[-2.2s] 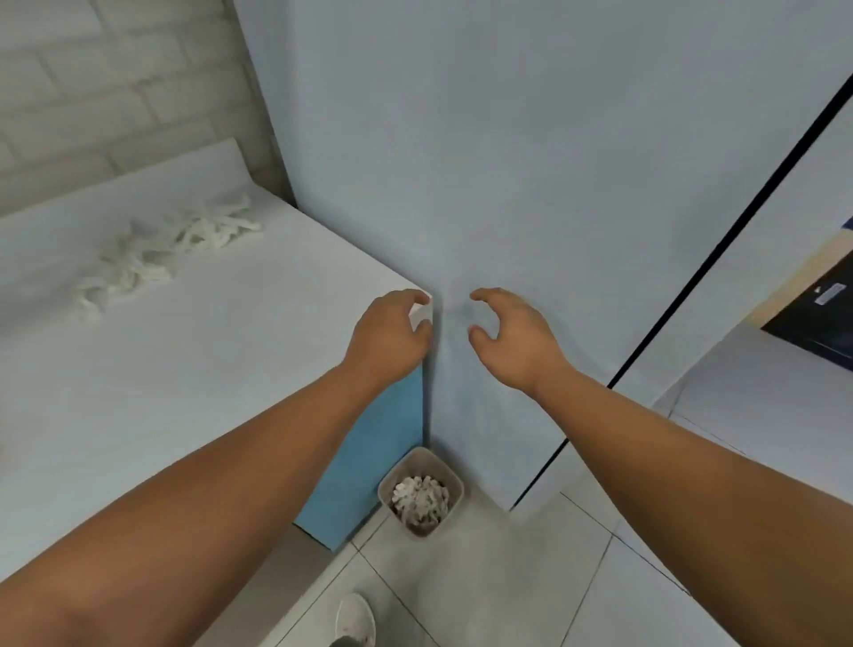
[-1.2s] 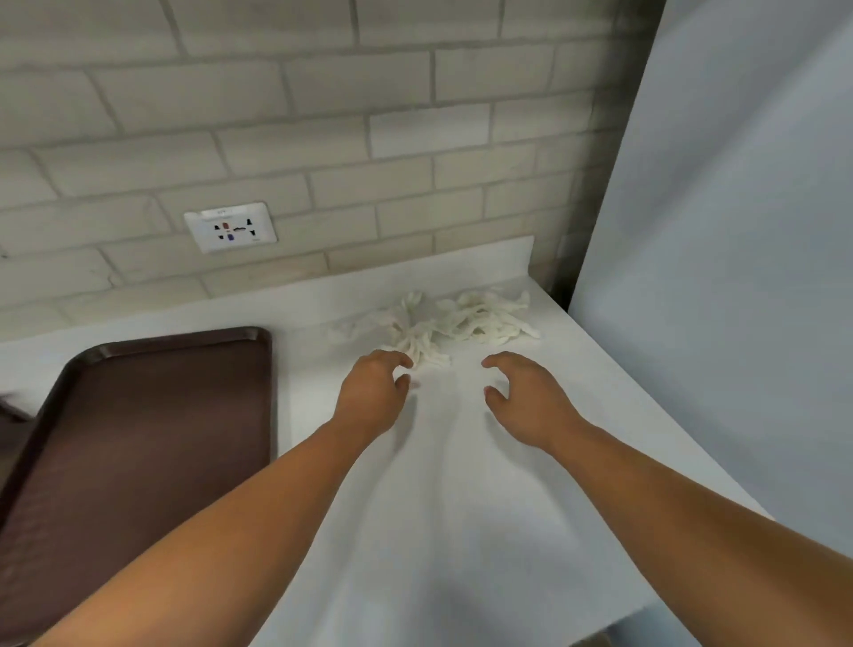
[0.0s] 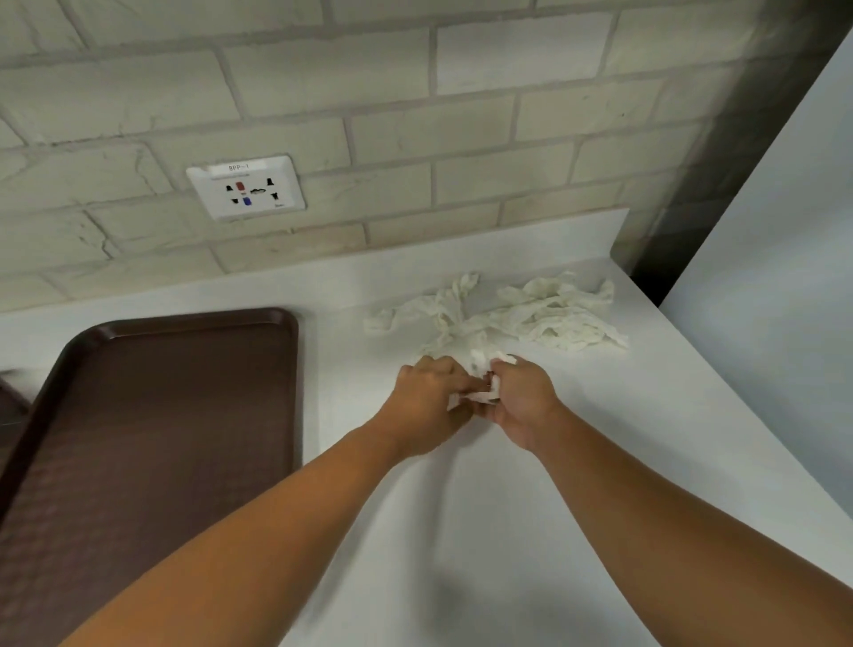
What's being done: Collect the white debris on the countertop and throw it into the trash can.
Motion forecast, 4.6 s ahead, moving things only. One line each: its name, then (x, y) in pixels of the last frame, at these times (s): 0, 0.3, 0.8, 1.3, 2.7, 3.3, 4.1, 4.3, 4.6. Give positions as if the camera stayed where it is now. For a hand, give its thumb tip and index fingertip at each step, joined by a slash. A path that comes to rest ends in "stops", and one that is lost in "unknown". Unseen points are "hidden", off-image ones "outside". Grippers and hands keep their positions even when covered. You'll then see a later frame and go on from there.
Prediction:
crumpled white paper scrap: (485, 383) (566, 379) (677, 434) hidden outside outside hidden hidden hidden
crumpled white paper scrap: hidden (487, 348) (527, 408) hidden outside hidden hidden hidden hidden
left hand: (473, 407)/(486, 386) (489, 352)/(480, 323) (520, 403)/(535, 405) outside outside outside outside outside outside
right hand: (491, 368)/(472, 361) (566, 358)/(555, 370) (648, 411)/(649, 447) outside outside outside outside outside outside

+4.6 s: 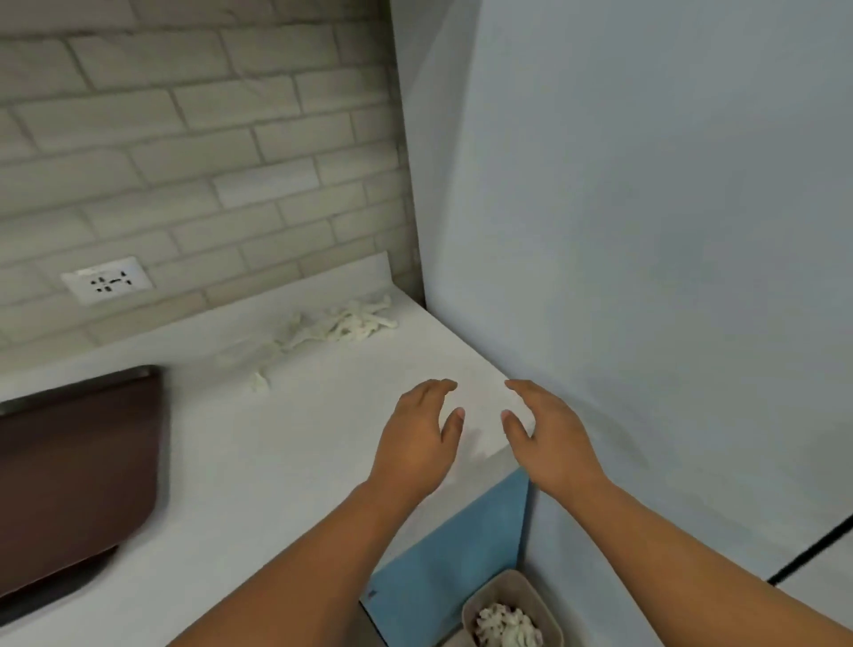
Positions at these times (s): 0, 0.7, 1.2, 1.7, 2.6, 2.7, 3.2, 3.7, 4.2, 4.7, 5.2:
small white paper scrap: (260, 380) hidden hidden (153, 371) hidden hidden hidden hidden hidden (497, 633) (512, 644)
crumpled white paper scrap: (240, 352) (240, 352) (240, 352) (228, 353) hidden hidden hidden hidden hidden outside outside
left hand: (459, 405)/(453, 378) (263, 374)/(266, 362) (243, 379)/(253, 378) (165, 351)/(156, 374) (179, 353)/(160, 385) (188, 350)/(164, 381) (287, 338)/(258, 372) (449, 419)/(435, 447) (519, 541)/(496, 573) (498, 634)/(505, 633) outside/(512, 631)
right hand: (506, 412)/(507, 380) (336, 370)/(332, 355) (292, 360)/(289, 349) (222, 355)/(229, 335) (253, 395)/(271, 401) (257, 387)/(281, 403) (314, 337)/(335, 360) (476, 404)/(501, 449) (574, 537)/(584, 588) outside outside

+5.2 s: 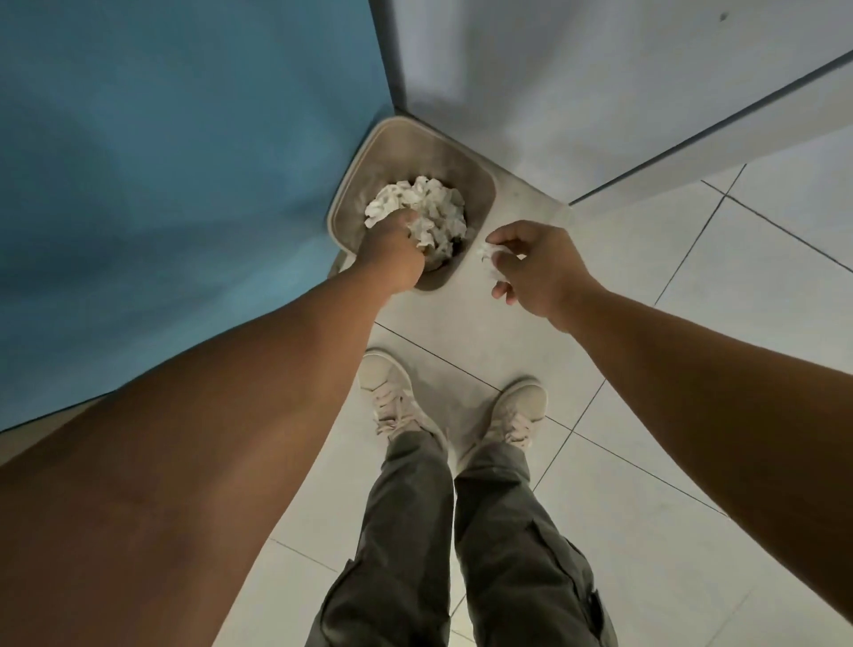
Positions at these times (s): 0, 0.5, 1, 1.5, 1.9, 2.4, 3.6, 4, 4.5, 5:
crumpled white paper scrap: (493, 259) (438, 211) hidden hidden hidden hidden hidden hidden hidden hidden
left hand: (415, 254)/(416, 216) (355, 265)/(368, 234) (376, 233)/(377, 200) unknown
right hand: (503, 255)/(487, 246) (428, 219)/(431, 192) (459, 243)/(459, 202) unknown

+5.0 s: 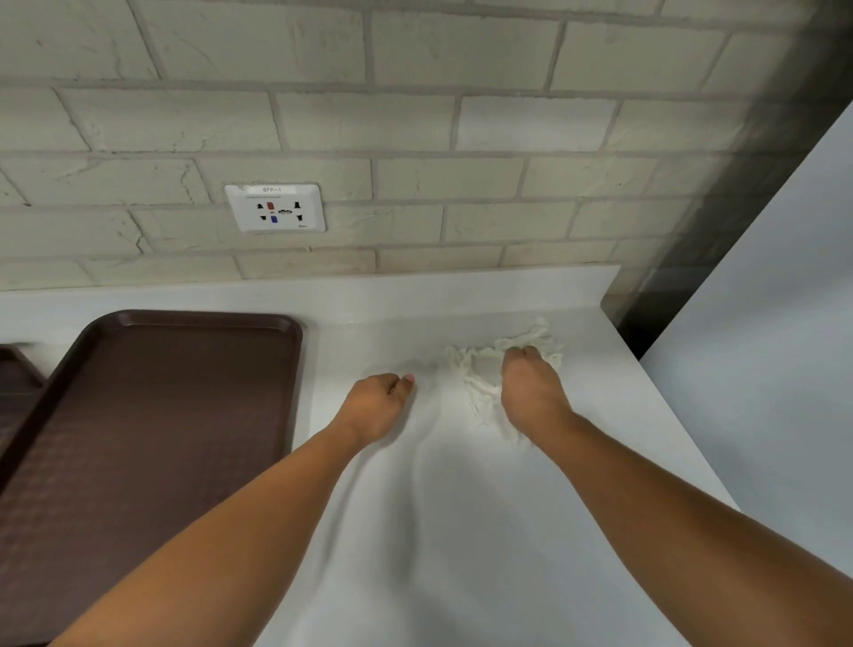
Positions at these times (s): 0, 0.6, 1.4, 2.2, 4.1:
twisted white paper scrap: (397, 384) (422, 388) outside outside hidden
long white paper strip: (504, 363) (516, 364) (753, 585) outside outside
left hand: (408, 374)/(386, 403) (433, 382)/(424, 404) outside/(692, 605) outside outside
right hand: (519, 388)/(512, 365) (531, 367)/(522, 375) outside/(851, 609) outside outside

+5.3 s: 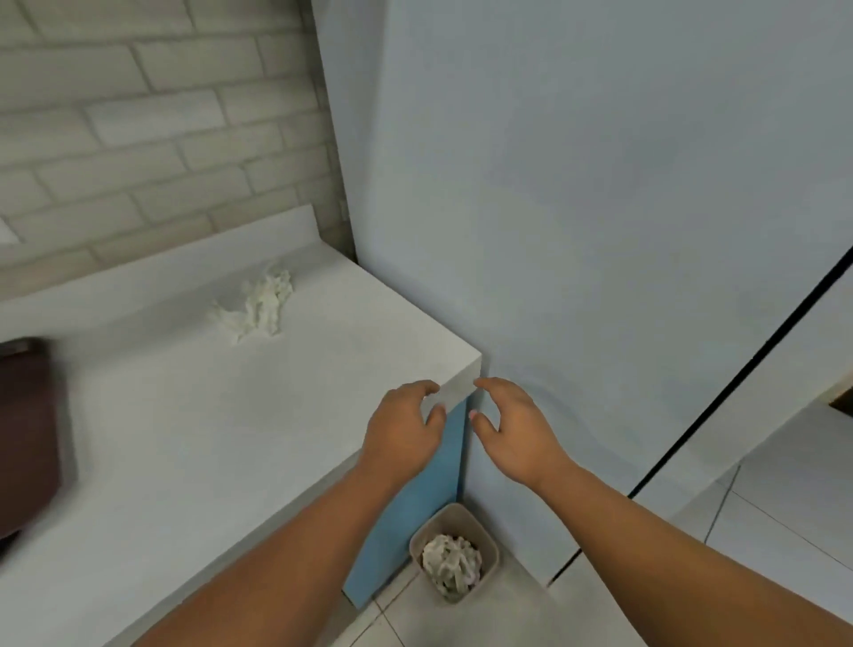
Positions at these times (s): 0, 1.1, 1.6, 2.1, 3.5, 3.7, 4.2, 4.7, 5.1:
crumpled white paper scrap: (232, 321) (229, 315) (187, 328) (178, 308) hidden hidden (457, 523) (453, 558) hidden
crumpled white paper strip: (267, 313) (267, 313) (260, 302) (246, 275) hidden hidden (506, 516) (503, 573) (484, 565)
left hand: (440, 405)/(436, 383) (225, 328)/(228, 310) (167, 338)/(177, 326) (168, 293)/(172, 323) (435, 356)/(421, 398) (456, 419)/(441, 450) (451, 519)/(459, 522) (452, 562)/(452, 555) (444, 562)/(444, 551)
right hand: (473, 414)/(476, 381) (287, 325)/(285, 313) (254, 311)/(271, 292) (255, 263)/(258, 276) (484, 352)/(500, 389) (503, 406)/(515, 442) (511, 508)/(505, 525) (506, 569)/(502, 562) (486, 566)/(481, 557)

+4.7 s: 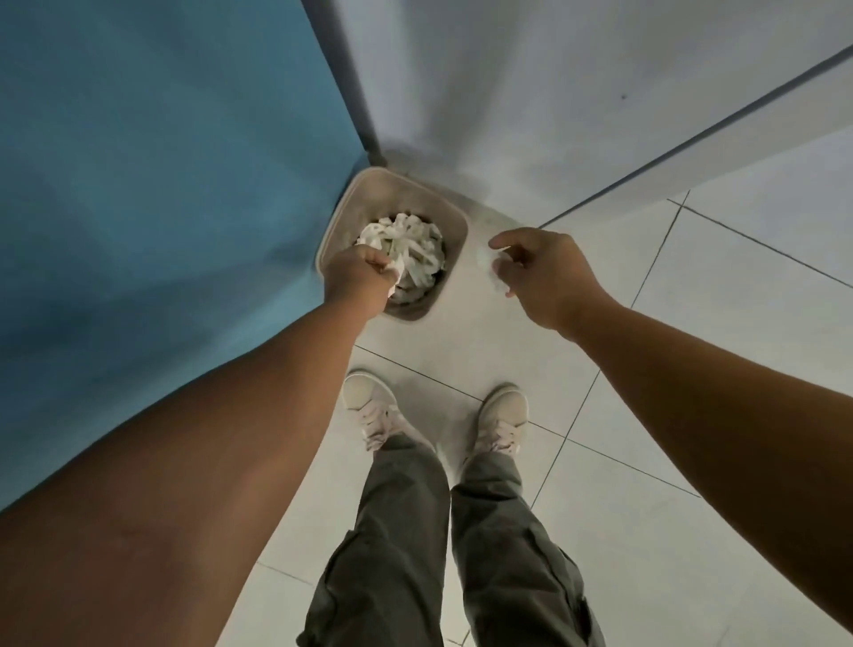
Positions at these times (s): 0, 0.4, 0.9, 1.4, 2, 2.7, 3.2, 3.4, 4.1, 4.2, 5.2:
crumpled white paper strip: (494, 264) (453, 256) (402, 243) hidden hidden hidden hidden hidden hidden hidden hidden
left hand: (397, 275)/(393, 265) (385, 277)/(379, 258) (351, 279)/(354, 263) (381, 182)/(377, 168) unknown
right hand: (502, 258)/(490, 246) (458, 260)/(445, 248) (403, 251)/(401, 225) (467, 210)/(450, 154) unknown

